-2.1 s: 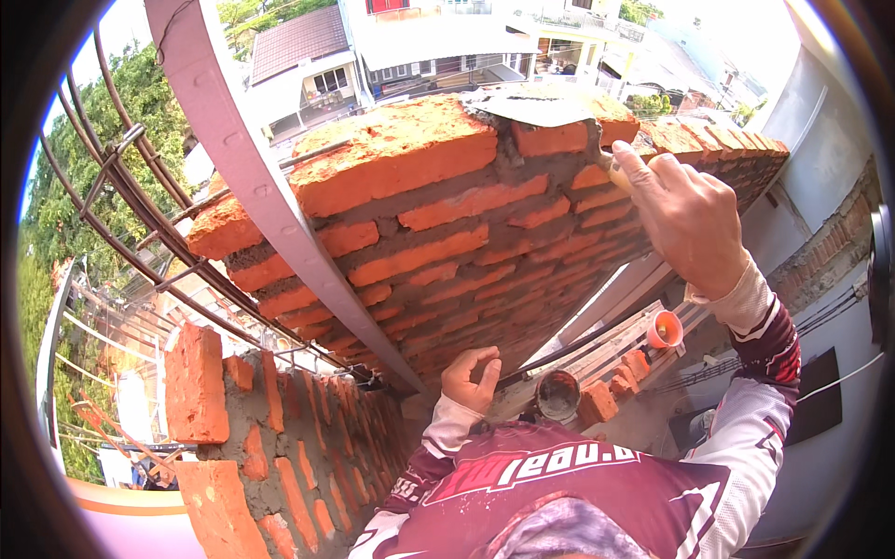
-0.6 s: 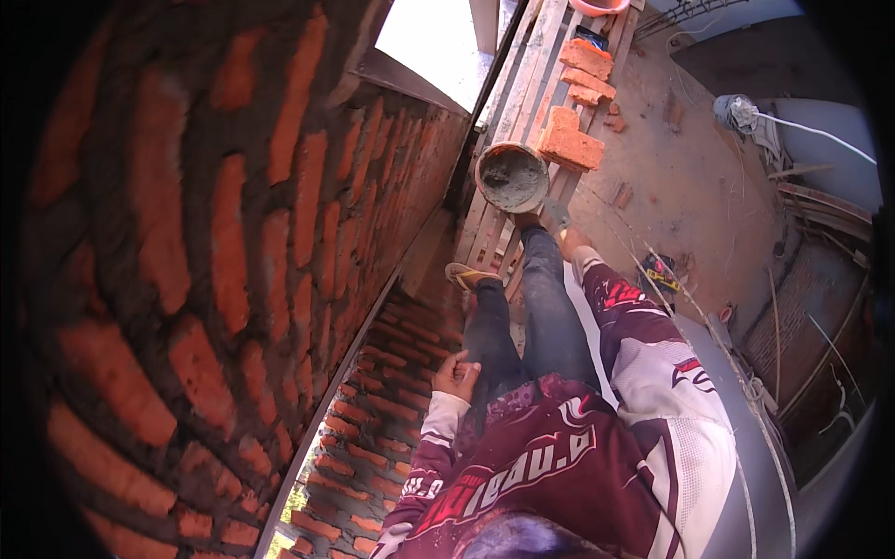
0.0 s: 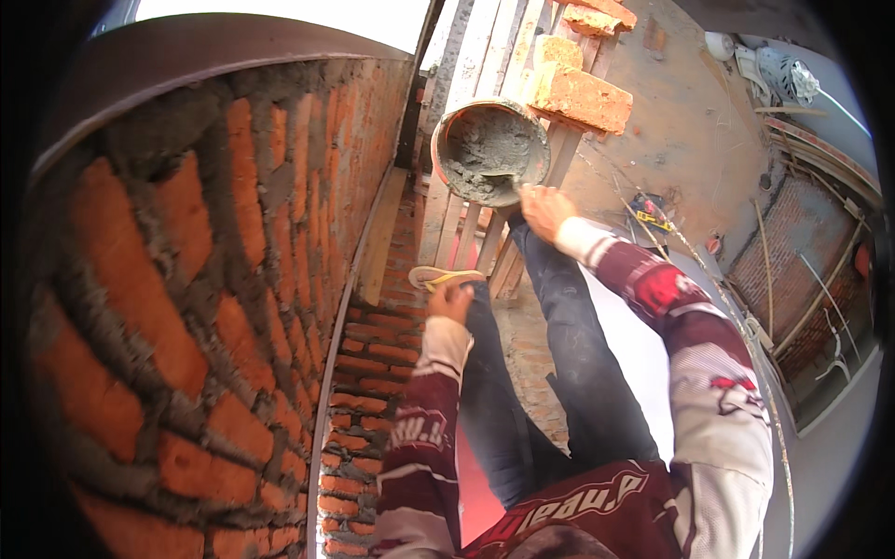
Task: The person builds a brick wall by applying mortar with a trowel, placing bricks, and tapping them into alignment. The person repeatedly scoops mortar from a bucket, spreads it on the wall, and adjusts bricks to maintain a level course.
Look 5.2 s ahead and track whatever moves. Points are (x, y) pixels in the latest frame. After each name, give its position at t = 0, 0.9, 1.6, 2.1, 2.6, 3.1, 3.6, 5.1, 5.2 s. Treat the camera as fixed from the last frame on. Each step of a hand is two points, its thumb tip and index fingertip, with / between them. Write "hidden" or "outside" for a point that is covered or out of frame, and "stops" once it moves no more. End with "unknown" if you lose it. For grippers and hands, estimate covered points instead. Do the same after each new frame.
metal trowel with wooden handle: (506, 182) (505, 184) (524, 199) (421, 498) (434, 535) (458, 539) outside outside outside
mortar bucket with wire handle: (489, 152) (496, 155) (460, 232) (397, 526) outside outside outside outside outside
left hand: (468, 290)/(457, 284) (460, 175)/(452, 189) (444, 261)/(438, 276) (391, 517)/(378, 510) (417, 557)/(393, 555) outside/(413, 557) outside outside/(378, 556) outside/(382, 553)
right hand: (530, 204)/(531, 190) (523, 186)/(510, 201) (566, 246)/(569, 223) (484, 489)/(454, 473) (491, 541)/(464, 523) (486, 552)/(489, 529) outside outside unknown

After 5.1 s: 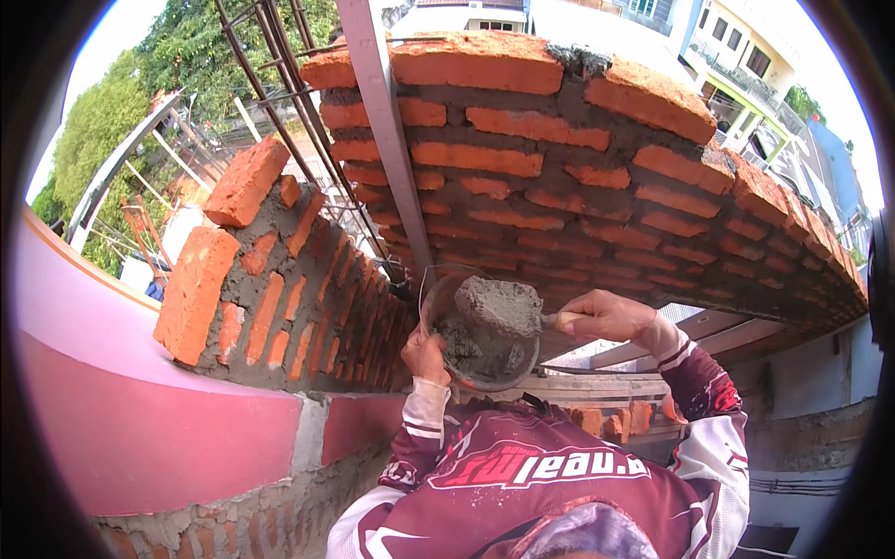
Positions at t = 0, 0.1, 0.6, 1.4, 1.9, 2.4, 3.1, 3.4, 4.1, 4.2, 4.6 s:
metal trowel with wooden handle: (523, 313) (537, 285) outside (560, 51) (459, 331) (496, 322) (510, 320) (486, 358) (488, 360) (491, 357) (509, 345)
mortar bucket with wire handle: (481, 333) (478, 331) (446, 348) (438, 348) (449, 315) (460, 329) (476, 333) (473, 319) (486, 324) (484, 322) (494, 317)
left hand: (442, 343)/(436, 317) (440, 342)/(435, 321) (416, 360)/(409, 365) (411, 359)/(404, 365) (418, 318)/(416, 311) (427, 325)/(421, 332) (449, 324)/(445, 328) (449, 310)/(448, 311) (451, 317)/(443, 324) (445, 317)/(438, 325) (464, 311)/(458, 318)
right hand: (565, 327)/(560, 327) (588, 297)/(583, 303) outside/(600, 22) (612, 126)/(611, 98) (502, 346)/(501, 331) (517, 328)/(522, 319) (530, 339)/(529, 327) (501, 364)/(512, 378) (505, 374)/(507, 383) (509, 374)/(509, 371) (526, 351)/(534, 352)

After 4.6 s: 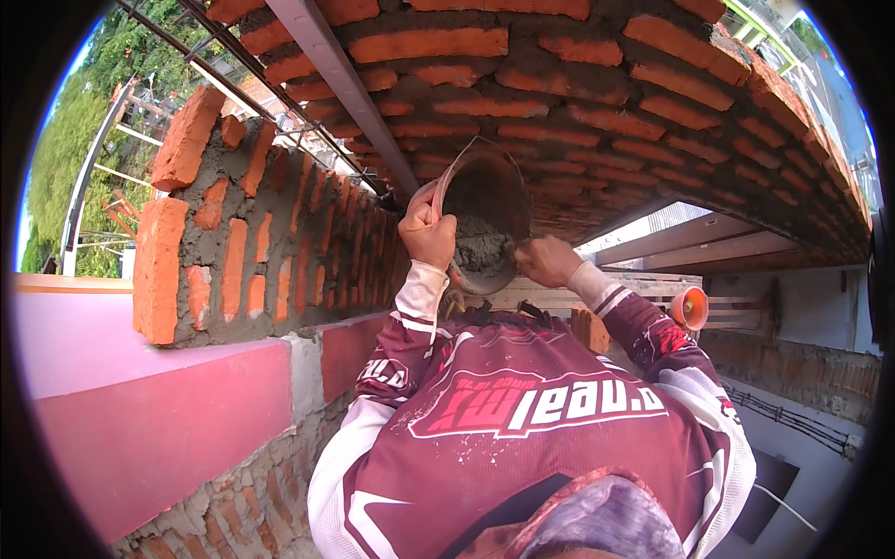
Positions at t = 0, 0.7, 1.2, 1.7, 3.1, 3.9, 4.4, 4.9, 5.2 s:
metal trowel with wooden handle: (501, 249) (521, 233) (500, 274) (524, 166) outside (468, 219) (472, 231) (469, 248) (505, 222)
mortar bucket with wire handle: (480, 219) (487, 227) (490, 230) (477, 216) (445, 246) (444, 222) (448, 219) (455, 233) (469, 227)
left hand: (445, 217)/(439, 225) (448, 222)/(445, 228) (445, 230)/(443, 232) (427, 223)/(417, 192) (409, 261)/(403, 249) (405, 224)/(405, 217) (404, 208)/(396, 219) (416, 229)/(413, 235) (438, 215)/(433, 222)
right hand: (520, 254)/(529, 255) (543, 251)/(546, 241) (524, 287)/(535, 296) (587, 177)/(587, 192) (465, 29)/outside (481, 230)/(481, 214) (503, 241)/(505, 229) (500, 264)/(489, 249) (523, 232)/(531, 225)

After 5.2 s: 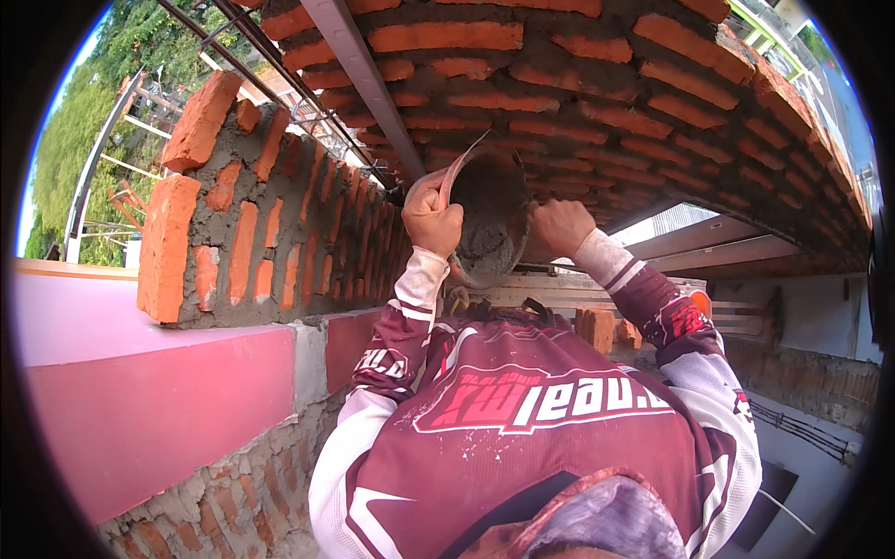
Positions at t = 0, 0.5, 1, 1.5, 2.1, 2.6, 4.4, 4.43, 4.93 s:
metal trowel with wooden handle: (515, 215) (510, 219) (492, 252) (546, 147) outside outside (434, 202) (435, 205) (478, 219)
mortar bucket with wire handle: (480, 218) (482, 216) (488, 213) (492, 197) (448, 243) (422, 252) (445, 210) (444, 210) (440, 241)
left hand: (449, 206)/(444, 212) (444, 209)/(442, 215) (446, 207)/(444, 210) (430, 202)/(426, 181) (411, 252)/(411, 246) (389, 260)/(385, 252) (400, 206)/(394, 213) (401, 206)/(396, 212) (409, 217)/(401, 214)
right hand: (532, 226)/(540, 219) (538, 241)/(527, 218) (514, 262)/(521, 274) (610, 157)/(591, 155) outside (602, 18)/outside (462, 222)/(466, 213) (466, 221)/(471, 212) (501, 228)/(506, 228)

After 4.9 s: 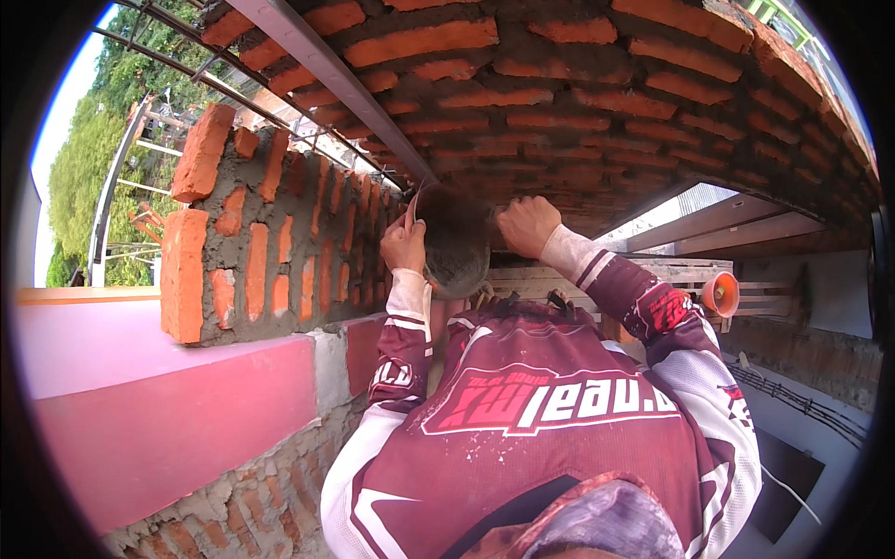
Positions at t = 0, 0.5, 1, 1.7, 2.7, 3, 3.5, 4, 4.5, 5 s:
metal trowel with wooden handle: (487, 218) (481, 213) (493, 257) (483, 210) (496, 175) (471, 227) (468, 265) (517, 225) (511, 201) (490, 242)
mortar bucket with wire handle: (452, 242) (455, 233) (475, 223) (467, 219) (473, 214) (462, 216) (473, 228) (485, 210) (478, 224) (480, 222)
left hand: (418, 221)/(411, 218) (410, 216)/(411, 213) (436, 210)/(430, 230) (422, 195)/(419, 212) (423, 181)/(413, 206) (429, 186)/(419, 208) (434, 201)/(417, 221) (461, 192)/(446, 209) (447, 205)/(436, 222) (441, 203)/(428, 222)
right hand: (510, 225)/(515, 225) (490, 233)/(496, 226) (507, 261)/(513, 267) (502, 242)/(506, 235) (508, 202)/(513, 198) (496, 240)/(501, 232) (489, 275)/(492, 280) (529, 236)/(534, 226) (528, 224)/(528, 204) (514, 256)/(509, 242)

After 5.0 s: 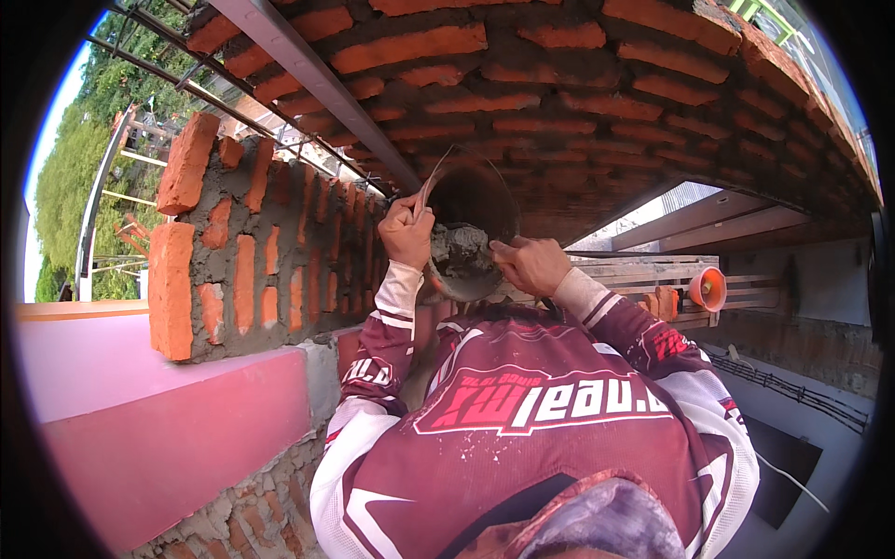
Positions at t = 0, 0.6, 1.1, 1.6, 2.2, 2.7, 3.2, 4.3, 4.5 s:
metal trowel with wooden handle: (478, 247) (477, 258) (496, 257) (516, 211) (516, 223) hidden hidden outside outside
mortar bucket with wire handle: (467, 228) (470, 224) (481, 219) (475, 226) (483, 212) (472, 251) (425, 271) stops
left hand: (428, 210)/(416, 229) (431, 204)/(417, 223) (459, 200)/(445, 219) (446, 205)/(431, 225) (428, 196)/(425, 213) (433, 230)/(430, 226) (393, 272)/(388, 287) (402, 263)/(396, 275) (404, 257)/(397, 268)
right hand: (502, 261)/(497, 247) (500, 272)/(494, 263) (510, 263)/(517, 267) (541, 238)/(536, 217) (550, 241)/(544, 242) unknown

